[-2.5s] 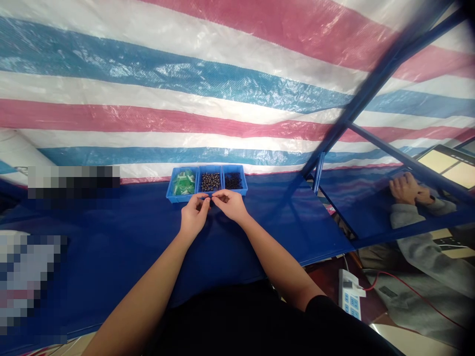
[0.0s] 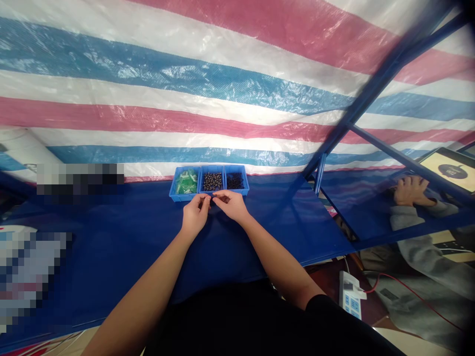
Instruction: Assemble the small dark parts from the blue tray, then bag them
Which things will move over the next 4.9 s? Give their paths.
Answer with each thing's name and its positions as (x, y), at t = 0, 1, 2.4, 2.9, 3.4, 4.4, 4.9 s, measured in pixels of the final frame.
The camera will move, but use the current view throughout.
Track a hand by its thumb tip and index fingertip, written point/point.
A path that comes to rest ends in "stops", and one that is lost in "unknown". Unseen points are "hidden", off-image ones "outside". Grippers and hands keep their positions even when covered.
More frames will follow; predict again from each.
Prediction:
right hand: (214, 199)/(212, 195) (216, 199)/(213, 196) (222, 195)/(219, 193) (214, 206)/(213, 204) (218, 197)/(216, 196) (215, 197)/(214, 195) (214, 199)/(212, 196)

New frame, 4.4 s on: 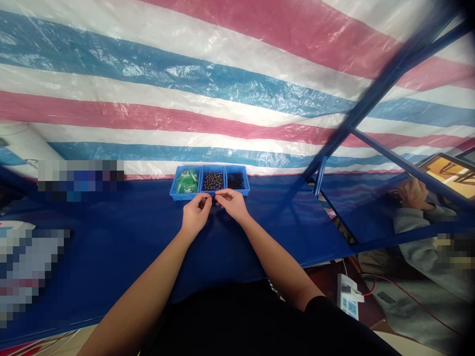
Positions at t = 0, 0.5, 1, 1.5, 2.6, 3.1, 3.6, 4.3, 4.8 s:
small dark part: (215, 196) (212, 198) (211, 198) (212, 197) (212, 197) (212, 196) (212, 196) (210, 197) (236, 183)
right hand: (216, 197)/(215, 195) (215, 199)/(213, 196) (215, 199)/(213, 197) (215, 199)/(213, 196) (215, 198)/(213, 197) (215, 199)/(213, 196) (216, 199)/(212, 195) (214, 200)/(210, 197) (237, 187)/(236, 184)

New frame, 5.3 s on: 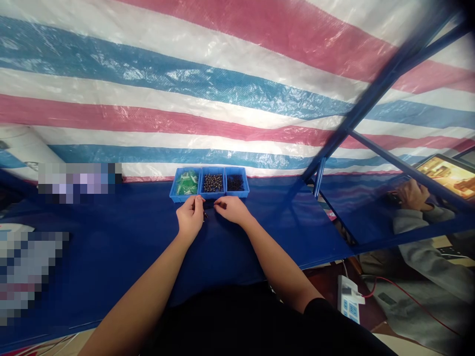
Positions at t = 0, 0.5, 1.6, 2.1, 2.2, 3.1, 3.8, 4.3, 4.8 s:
left hand: (199, 198)/(205, 202) (205, 200)/(209, 204) (210, 201)/(209, 198) stops
right hand: (216, 206)/(214, 205) (216, 205)/(216, 206) (215, 199)/(215, 196) stops

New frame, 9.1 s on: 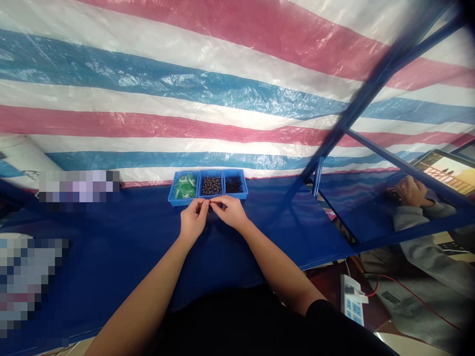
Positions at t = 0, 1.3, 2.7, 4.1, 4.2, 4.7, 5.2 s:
small dark part: (210, 202) (226, 189) hidden hidden hidden hidden hidden
right hand: (213, 204)/(209, 202) (227, 192)/(225, 189) (210, 214)/(209, 214) (214, 200)/(216, 198) (213, 201)/(213, 198) stops

